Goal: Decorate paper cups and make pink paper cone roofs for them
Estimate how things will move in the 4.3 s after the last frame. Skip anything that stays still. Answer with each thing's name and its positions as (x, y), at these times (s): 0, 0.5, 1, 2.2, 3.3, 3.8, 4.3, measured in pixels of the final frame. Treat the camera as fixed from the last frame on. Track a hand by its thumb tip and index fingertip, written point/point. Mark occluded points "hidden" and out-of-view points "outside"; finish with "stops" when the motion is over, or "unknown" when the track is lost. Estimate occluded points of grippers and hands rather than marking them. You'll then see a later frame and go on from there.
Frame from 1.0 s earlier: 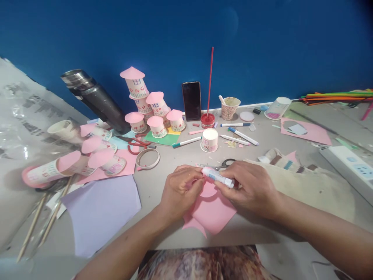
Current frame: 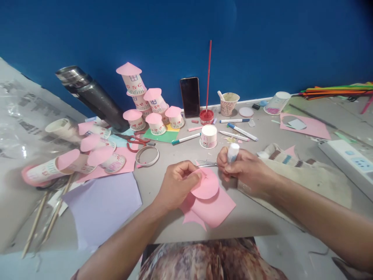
pink paper circle cone roof: (206, 184) (208, 190) (208, 188) (210, 181) (199, 171) (204, 175) (210, 176)
white and blue glue stick: (233, 154) (225, 169) (229, 164) (232, 163) (218, 166) (218, 166) (222, 163)
left hand: (202, 175)/(197, 180) (205, 178)/(202, 184) (204, 179)/(199, 184) (208, 169)/(212, 163) (203, 168)/(203, 154) (213, 179)/(211, 156) (215, 187)/(213, 158)
right hand: (222, 171)/(225, 166) (209, 176)/(213, 178) (216, 174)/(213, 176) (210, 168)/(213, 171) (214, 168)/(213, 160) (216, 168)/(214, 162) (218, 162)/(217, 161)

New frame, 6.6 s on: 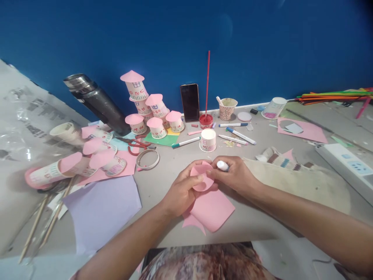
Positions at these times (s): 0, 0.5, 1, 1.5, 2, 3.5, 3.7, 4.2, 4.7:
pink paper circle cone roof: (202, 177) (205, 190) (203, 182) (200, 173) (209, 166) (199, 166) (196, 166) (192, 168) (195, 174)
white and blue glue stick: (222, 166) (220, 173) (223, 172) (231, 156) (230, 175) (255, 129) (254, 131) (254, 131) (261, 124)
left hand: (206, 176)/(209, 166) (205, 177)/(205, 182) (205, 174)/(204, 174) (195, 168)/(200, 167) (197, 166)/(191, 156) (192, 161)/(186, 157) (190, 161)/(184, 156) (186, 157)/(182, 156) (189, 163)/(189, 161)
right hand: (208, 171)/(214, 175) (209, 179)/(214, 181) (211, 178)/(218, 180) (215, 162)/(219, 165) (221, 166)/(221, 170) (246, 134)/(252, 132) (254, 123)/(261, 116) (268, 121)/(268, 115) (253, 125)/(253, 126)

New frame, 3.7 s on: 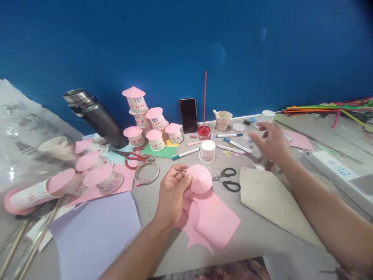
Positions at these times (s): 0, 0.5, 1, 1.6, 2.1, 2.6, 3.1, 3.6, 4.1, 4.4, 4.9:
pink paper circle cone roof: (199, 178) (195, 180) (198, 186) (205, 191) stops
white and blue glue stick: (249, 142) (249, 142) (256, 134) (238, 135) (221, 131) (205, 131) (214, 141) (200, 136) (219, 133) (202, 137) (216, 141)
left hand: (195, 173)/(187, 168) (191, 169)/(185, 168) (193, 175)/(192, 173) (213, 159)/(202, 143) (213, 156)/(207, 143) (213, 156)/(208, 145) (214, 155)/(208, 144) (213, 155)/(206, 151) (213, 156)/(209, 144) (212, 155)/(207, 149) (215, 156)/(208, 145)
right hand: (250, 134)/(256, 127) (262, 132)/(262, 127) (249, 135)/(249, 137) (234, 138)/(234, 135) (215, 137)/(216, 136) (201, 134)/(206, 134) (210, 144)/(217, 147) (198, 139)/(201, 139) (215, 137)/(215, 137) (199, 141)/(199, 140) (211, 142)/(216, 144)

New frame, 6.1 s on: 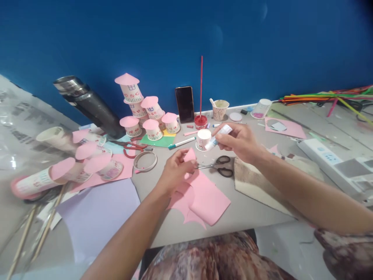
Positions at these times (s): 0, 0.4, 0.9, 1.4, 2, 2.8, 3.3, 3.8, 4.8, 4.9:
pink paper circle cone roof: (190, 161) (185, 160) (187, 164) (185, 160) (188, 163) (191, 165) (188, 165) (189, 165) (188, 166) (186, 168)
white and blue glue stick: (219, 137) (215, 136) (213, 125) (202, 151) (196, 164) (194, 163) (193, 164) (195, 161) (192, 162) (184, 161)
left hand: (196, 161)/(193, 153) (171, 148)/(189, 152) (172, 150)/(191, 152) (166, 150)/(186, 150) (175, 154)/(190, 152) (178, 152)/(196, 153) (171, 151)/(190, 150) (173, 157)/(190, 150) (172, 153)/(188, 149) (171, 153)/(188, 150)
right hand: (214, 136)/(213, 139) (215, 130)/(214, 134) (212, 116)/(212, 123) (200, 157)/(197, 152) (194, 170)/(190, 162) (190, 166)/(191, 162) (191, 167)/(188, 162) (192, 165)/(190, 159) (193, 167)/(186, 161) (193, 167)/(184, 167)

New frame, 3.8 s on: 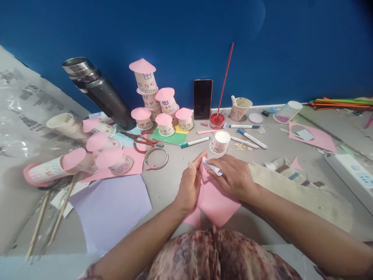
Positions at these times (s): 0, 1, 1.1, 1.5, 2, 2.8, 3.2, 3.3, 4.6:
white and blue glue stick: (213, 167) (209, 168) (201, 165) (198, 168) (208, 167) (203, 165) (210, 165) (203, 161) (201, 161)
left hand: (191, 161)/(207, 153) (188, 155)/(204, 151) (186, 154)/(204, 153) (189, 153)/(207, 156) (187, 156)/(205, 151) (197, 158)/(198, 172) (198, 159)/(206, 167) (197, 158)/(201, 169) unknown
right hand: (209, 171)/(207, 163) (209, 172)/(203, 167) (210, 173)/(201, 172) (207, 176)/(198, 175) (208, 171)/(203, 164) (209, 173)/(202, 169) (211, 169)/(205, 162) (210, 170)/(203, 166) (209, 170)/(202, 167)

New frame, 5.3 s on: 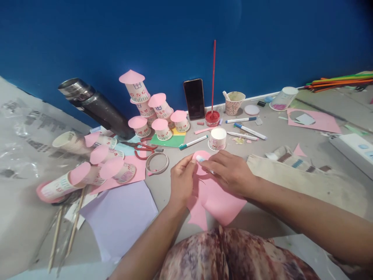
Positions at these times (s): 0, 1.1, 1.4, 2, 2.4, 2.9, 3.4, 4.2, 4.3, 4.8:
white and blue glue stick: (202, 161) (231, 146) (247, 130) (268, 120) hidden hidden hidden hidden hidden hidden
left hand: (197, 160)/(201, 160) (196, 159)/(194, 166) (190, 155)/(196, 155) (179, 153)/(190, 148) (176, 153)/(191, 145) (178, 152)/(192, 149) (183, 153)/(202, 147) (180, 155)/(198, 149) (180, 155)/(198, 149) (183, 154)/(203, 149)
right hand: (208, 168)/(201, 164) (229, 139)/(228, 147) (246, 118)/(242, 131) (260, 118)/(260, 120) (252, 123)/(252, 121) (220, 146)/(221, 128) (226, 132)/(219, 128) (211, 153)/(221, 156) (211, 152)/(220, 156) (232, 133)/(233, 137)

